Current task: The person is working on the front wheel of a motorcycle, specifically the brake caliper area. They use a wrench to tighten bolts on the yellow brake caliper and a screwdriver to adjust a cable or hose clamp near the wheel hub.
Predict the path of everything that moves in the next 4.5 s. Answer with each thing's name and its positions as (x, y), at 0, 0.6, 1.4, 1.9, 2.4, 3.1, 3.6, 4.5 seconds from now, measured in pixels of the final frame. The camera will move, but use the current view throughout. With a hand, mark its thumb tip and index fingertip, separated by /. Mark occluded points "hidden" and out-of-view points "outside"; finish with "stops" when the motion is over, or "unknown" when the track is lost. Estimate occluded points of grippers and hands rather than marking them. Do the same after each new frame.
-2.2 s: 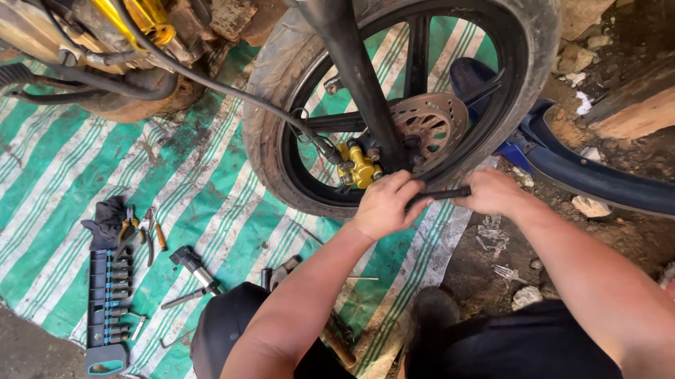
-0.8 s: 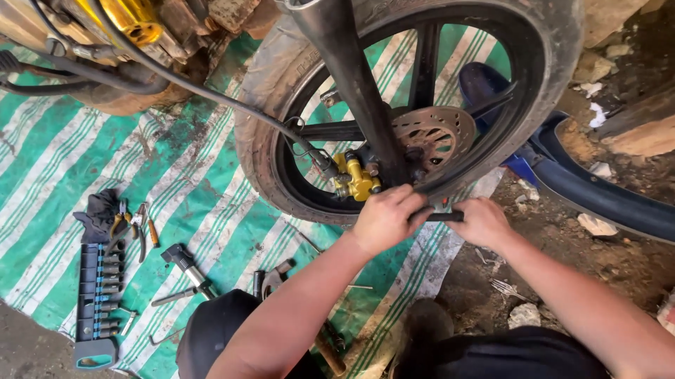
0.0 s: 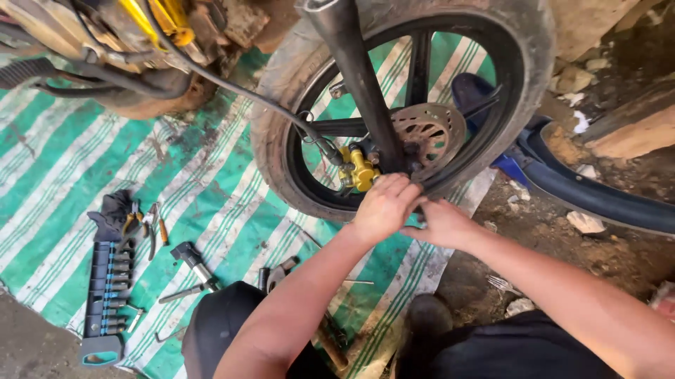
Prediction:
black ratchet wrench: (419, 214) (414, 208) (472, 178) (443, 204) (433, 193) (405, 185) (412, 214) (412, 292)
left hand: (425, 196)/(416, 192) (368, 196)/(367, 195) (380, 189)/(379, 181) (425, 194)/(423, 179) (422, 170)/(412, 170) (343, 204)/(341, 194) (203, 258)/(199, 251) (260, 286)/(237, 267)
right hand: (409, 228)/(416, 217) (402, 216)/(419, 189) (397, 197)/(404, 167) (439, 217)/(449, 213) (439, 209)/(445, 210) (400, 202)/(414, 162) (416, 230)/(397, 196) (373, 301)/(362, 287)

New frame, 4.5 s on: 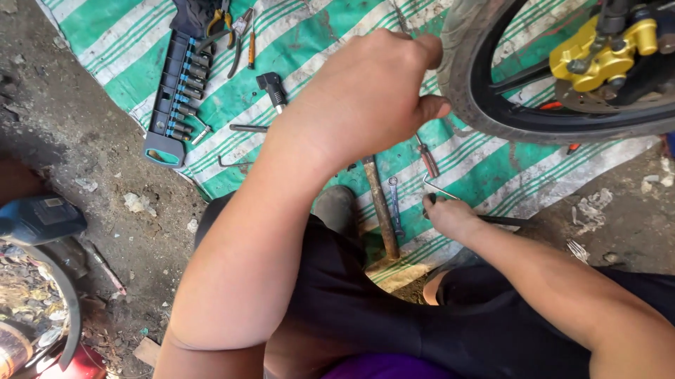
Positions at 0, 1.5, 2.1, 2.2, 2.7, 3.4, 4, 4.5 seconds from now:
black ratchet wrench: (488, 219) (459, 236) stops
left hand: (432, 109)/(418, 72) (464, 137)/(464, 105) (466, 148)/(464, 118) (466, 148)/(463, 116) (467, 145)/(466, 110) (467, 139)/(467, 105) (466, 142)/(466, 108) (464, 145)/(464, 114)
right hand: (437, 213)/(429, 196) (449, 163)/(448, 157) (523, 117)/(526, 110) (523, 115)/(524, 107) (512, 111)/(511, 102) (510, 114)/(508, 108) (508, 111)/(512, 122) (502, 115)/(505, 120)

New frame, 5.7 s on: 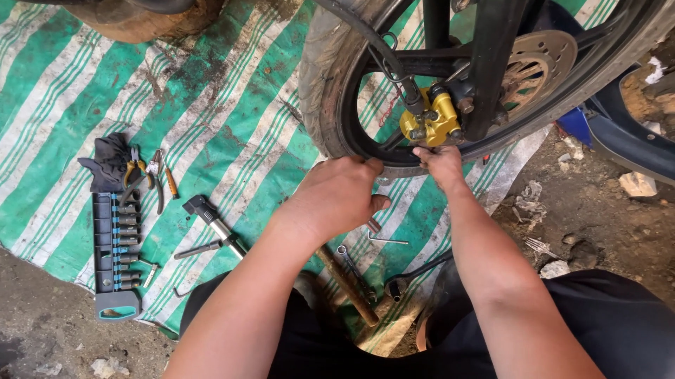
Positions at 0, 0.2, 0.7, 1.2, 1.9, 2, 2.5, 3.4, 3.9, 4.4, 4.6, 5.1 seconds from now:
left hand: (380, 203)/(372, 175) (379, 203)/(371, 176) (383, 200)/(376, 173) (376, 207)/(366, 180) (294, 234)/(272, 204) (298, 233)/(273, 206) (327, 228)/(304, 208) (338, 226)/(325, 198) (346, 227)/(329, 203) (345, 229)/(332, 201) (349, 230)/(335, 202) (379, 227)/(370, 203)
right hand: (416, 148)/(418, 151) (415, 149)/(418, 153) (408, 152)/(416, 161) (406, 146)/(413, 149) (416, 141)/(415, 139) (415, 141)/(417, 141) (415, 144)/(416, 142) (413, 147)/(415, 143) (413, 153)/(417, 159) (415, 157)/(420, 160) (412, 157)/(420, 163) (408, 167)/(423, 155)

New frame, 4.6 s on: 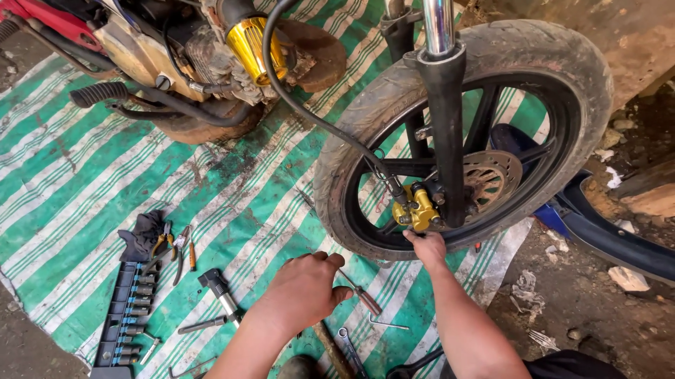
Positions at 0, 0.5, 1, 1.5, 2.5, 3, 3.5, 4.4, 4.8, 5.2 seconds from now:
small metal bolt: hidden hidden hidden hidden outside (453, 277) hidden hidden hidden hidden
left hand: (345, 293)/(335, 268) (371, 291)/(364, 269) (497, 341)/(510, 318) outside outside (426, 276)/(425, 256) (379, 255)/(381, 254) outside/(25, 354) outside outside
right hand: (407, 233)/(415, 238) (404, 242)/(418, 231) (452, 311)/(461, 297) (473, 301)/(486, 301) (504, 303)/(504, 281) (470, 313)/(461, 287) (415, 296)/(412, 279) (321, 313)/(317, 312) (300, 327)/(295, 320) (308, 331)/(307, 323)

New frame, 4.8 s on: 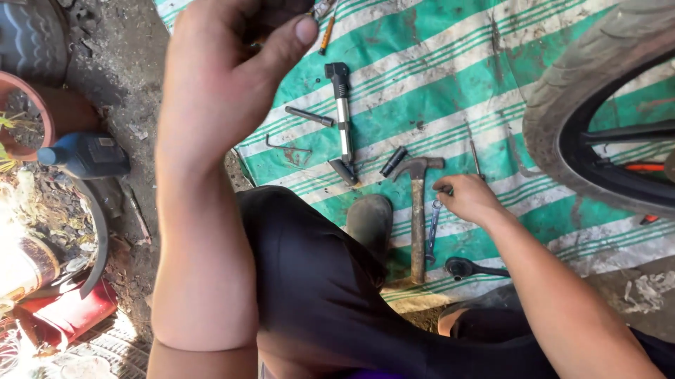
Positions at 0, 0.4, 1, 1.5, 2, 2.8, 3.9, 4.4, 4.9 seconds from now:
socket holder rail with sockets: hidden (245, 30) (239, 48) (243, 41) (350, 97) (416, 96) (460, 117) stops
dark socket with extension: hidden hidden hidden hidden hidden hidden outside (636, 113) (643, 148)
left hand: (311, 34)/(302, 13) (207, 42)/(214, 40) (223, 110)/(197, 72) (247, 109)/(212, 68) (362, 168)/(324, 128) (402, 168)/(377, 126) outside (643, 134)/(647, 109) (657, 145)/(642, 129)
right hand: (441, 197)/(436, 188) (441, 204)/(440, 197) (454, 219)/(449, 203) (435, 202)/(431, 195) (425, 177)/(421, 179) (395, 135)/(401, 161) outside/(658, 223) outside/(671, 154) (657, 163)/(653, 153)

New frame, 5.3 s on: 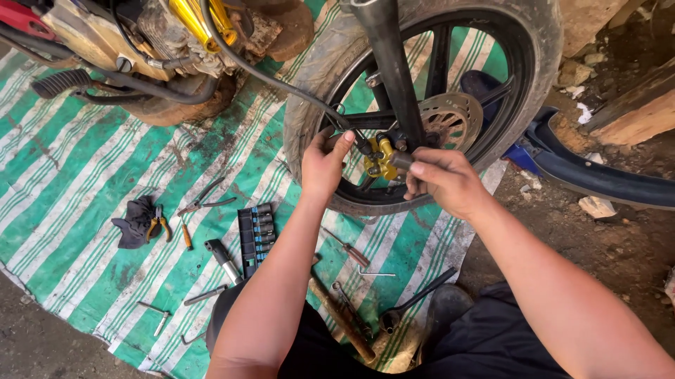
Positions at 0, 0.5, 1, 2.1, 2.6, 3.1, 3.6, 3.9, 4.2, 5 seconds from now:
dark socket with extension: (403, 161) (423, 197) (407, 184) (418, 180) (419, 178) hidden hidden hidden hidden hidden
black brake hose: (276, 84) (274, 87) (275, 82) (276, 84) (272, 75) (281, 66) (283, 63) (281, 61) stops
wire hose guide clamp: (335, 116) (328, 111) (327, 106) (348, 124) (319, 83) (345, 59) (352, 55) (349, 54) (354, 53) (357, 53)
small metal bolt: hidden hidden hidden hidden hidden (395, 107) (400, 104) (390, 99) (388, 94) hidden
left hand: (354, 133)/(336, 132) (348, 127)/(325, 108) (338, 130)/(325, 99) (368, 138)/(342, 108) (349, 96)/(309, 72) (375, 87)/(333, 65) (376, 78)/(346, 52) (375, 77)/(344, 51) (378, 76)/(347, 50) (381, 76)/(353, 51)
right hand: (414, 164)/(406, 170) (416, 182)/(402, 180) (400, 188)/(390, 180) (411, 179)/(400, 174) (408, 178)/(399, 169) (402, 113)/(401, 106) (404, 118)/(405, 102) (396, 112)/(402, 99) (394, 107)/(398, 95) (395, 102)/(399, 94)

